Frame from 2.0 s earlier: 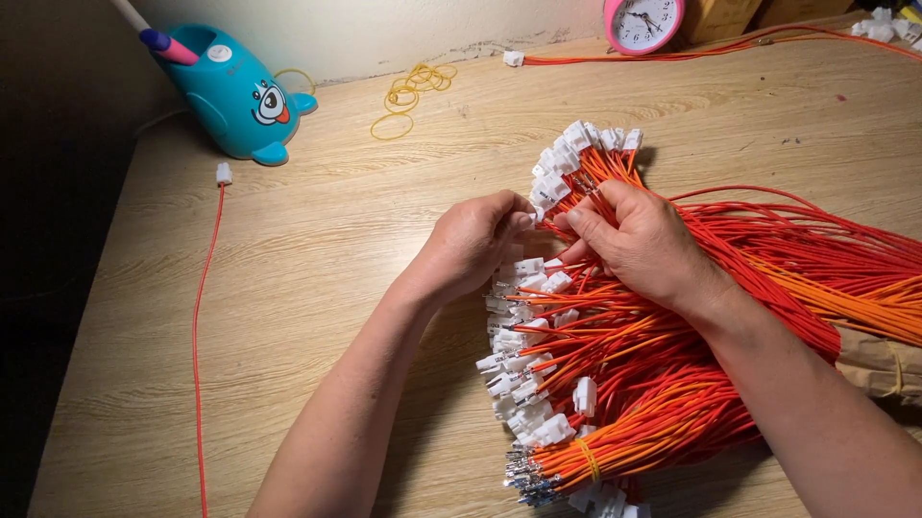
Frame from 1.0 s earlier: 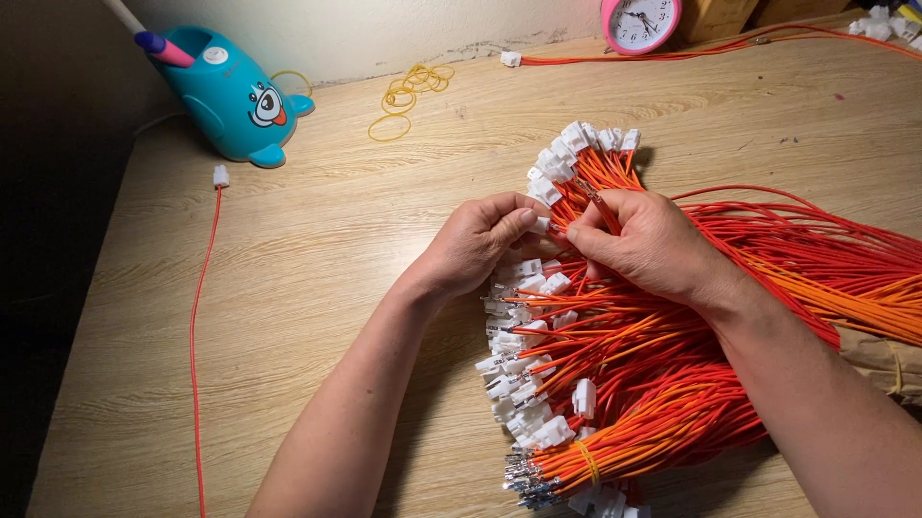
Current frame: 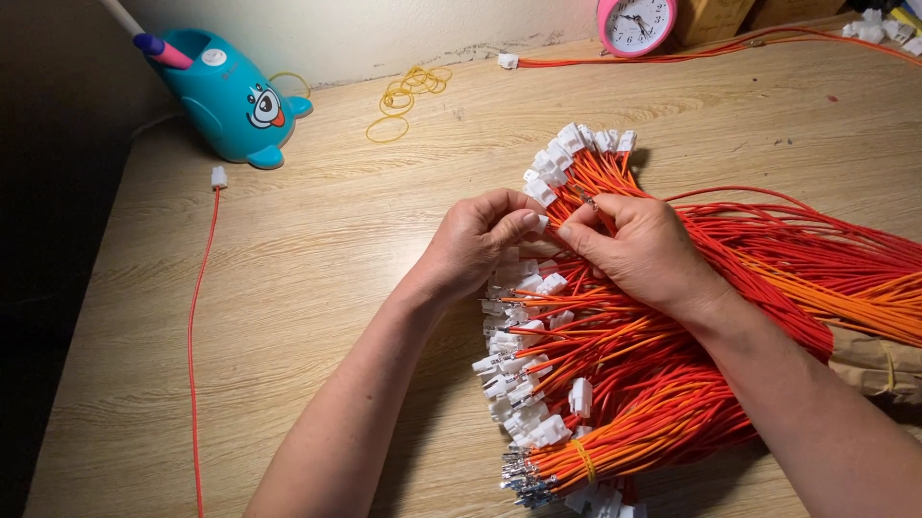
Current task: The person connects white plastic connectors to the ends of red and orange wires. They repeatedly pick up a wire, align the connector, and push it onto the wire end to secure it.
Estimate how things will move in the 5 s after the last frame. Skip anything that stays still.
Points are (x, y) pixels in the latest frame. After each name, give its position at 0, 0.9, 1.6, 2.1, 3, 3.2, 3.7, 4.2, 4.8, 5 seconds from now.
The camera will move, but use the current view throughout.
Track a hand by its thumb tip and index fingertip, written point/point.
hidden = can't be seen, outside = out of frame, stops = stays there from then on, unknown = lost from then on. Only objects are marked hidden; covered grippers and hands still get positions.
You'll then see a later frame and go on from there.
white plastic connector: (540, 222) (548, 220) (541, 218) (530, 205) hidden hidden hidden hidden hidden hidden
left hand: (547, 221)/(556, 220) (557, 226)/(561, 212) (554, 222)/(558, 211) (538, 205)/(535, 183) (546, 211)/(551, 207) (549, 218)/(557, 212) (521, 187)/(546, 189) (503, 217)/(510, 200) (517, 217)/(510, 218) (519, 217)/(512, 214)
right hand: (566, 233)/(564, 233) (561, 225)/(558, 226) (570, 212)/(570, 216) (575, 205)/(572, 206) (564, 216)/(556, 234) (566, 220)/(559, 233) (562, 228)/(561, 241) (564, 219)/(565, 229) (567, 202)/(561, 220) (573, 198)/(564, 218)

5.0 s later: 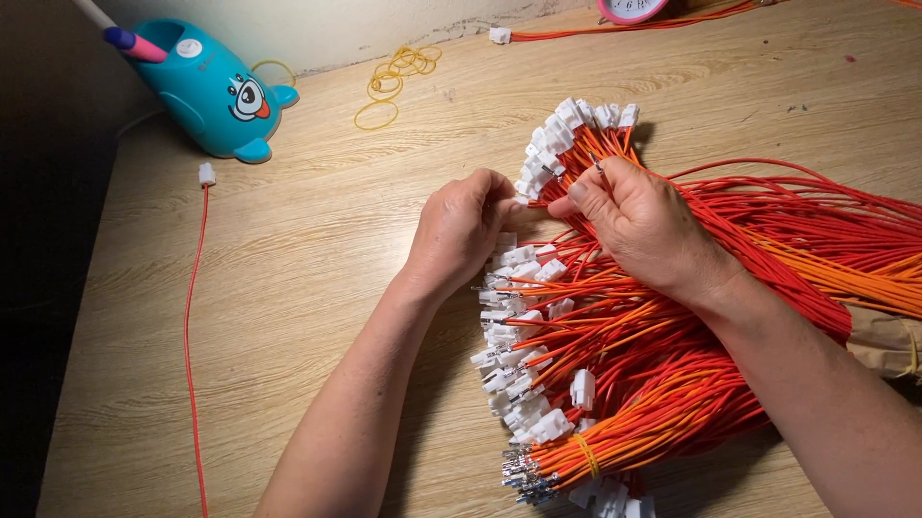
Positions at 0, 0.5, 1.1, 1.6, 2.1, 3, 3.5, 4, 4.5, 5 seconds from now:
white plastic connector: hidden hidden (507, 242) (507, 236) (518, 220) (533, 203) (534, 203) (534, 203) (544, 208) (536, 200)
left hand: (515, 201)/(507, 197) (517, 209)/(514, 197) (516, 204)/(510, 198) (507, 236)/(510, 226) (515, 221)/(524, 216) (531, 203)/(532, 190) (527, 201)/(528, 190) (530, 204)/(531, 190) (540, 207)/(543, 192) (529, 196)/(530, 183)
right hand: (570, 179)/(561, 200) (574, 178)/(564, 202) (551, 211)/(553, 222) (557, 203)/(569, 218) (560, 204)/(568, 215) (574, 217)/(575, 219) (576, 217)/(577, 216) (569, 211)/(570, 213) (567, 206)/(572, 212) (575, 196)/(573, 198)

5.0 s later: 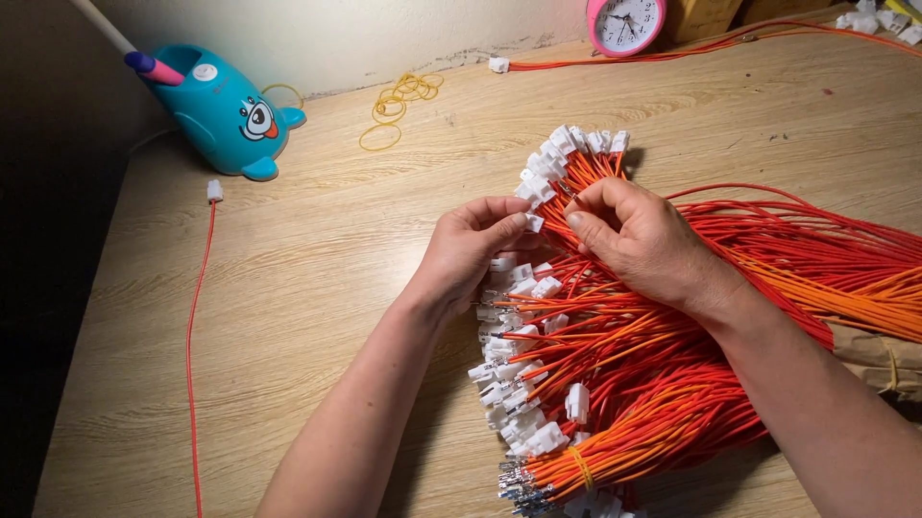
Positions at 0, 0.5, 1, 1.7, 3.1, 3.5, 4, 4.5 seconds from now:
bundle of red and orange wires with white connectors: (703, 252) (702, 254) (700, 255) (704, 254) (711, 258) (725, 273) (724, 269) (718, 262)
fanned bundle of wires with connectors and bare terminals: (614, 370) (614, 370) (614, 370) (614, 370) (621, 376) (671, 423) (647, 404) (647, 404)
white plastic connector: hidden hidden hidden hidden hidden (547, 301) (547, 301) (531, 270)
left hand: (526, 218)/(527, 206) (525, 218)/(530, 206) (534, 216)/(533, 217) (515, 217)/(519, 192) (587, 308)/(567, 287) (627, 410)/(614, 388) (509, 285)/(511, 258) (534, 284)/(539, 268)
right hand: (570, 218)/(568, 220) (556, 228)/(553, 223) (566, 222)/(559, 231) (554, 226)/(557, 239) (561, 213)/(562, 225) (565, 202)/(567, 212) (563, 217)/(563, 226) (562, 210)/(563, 224)

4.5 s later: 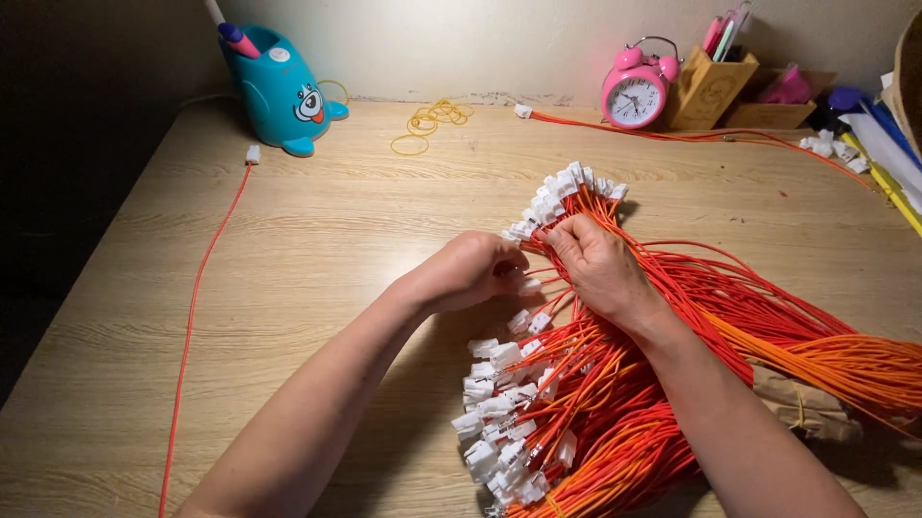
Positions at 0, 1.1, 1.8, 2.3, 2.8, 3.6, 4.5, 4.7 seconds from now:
white plastic connector: (517, 273) (521, 248) (520, 249) (529, 253) (533, 248) (527, 286) (525, 259) (527, 257)
orange wire with metal terminal: hidden hidden hidden hidden hidden (548, 294) (540, 269) (553, 251)
left hand: (517, 287)/(523, 277) (518, 241)/(526, 234) (521, 250)/(527, 235) (527, 256)/(533, 241) (531, 252)/(535, 235) (531, 283)/(533, 266) (529, 258)/(538, 248) (527, 257)/(539, 244)
right hand: (553, 229)/(551, 242) (550, 250)/(549, 257) (554, 254)/(554, 262) (549, 251)/(550, 260) (549, 249)/(546, 256) (538, 306)/(533, 299) (545, 276)/(541, 273) (550, 261)/(542, 261)

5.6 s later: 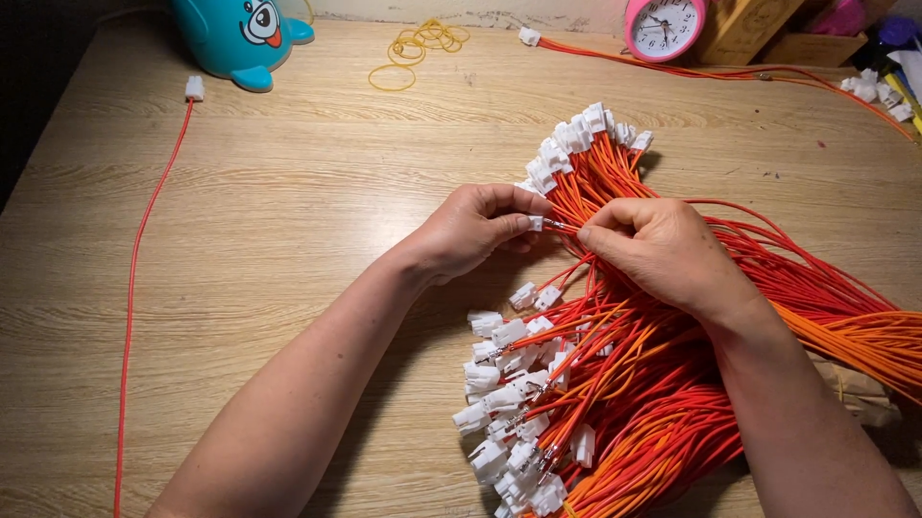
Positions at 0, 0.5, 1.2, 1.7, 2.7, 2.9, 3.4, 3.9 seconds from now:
right hand: (591, 244)/(580, 248) (586, 241)/(575, 246) (572, 231)/(567, 237) (553, 284)/(564, 283) (545, 326)/(540, 321) (540, 343)/(542, 335) (546, 343)/(564, 333) (556, 328)/(570, 326)

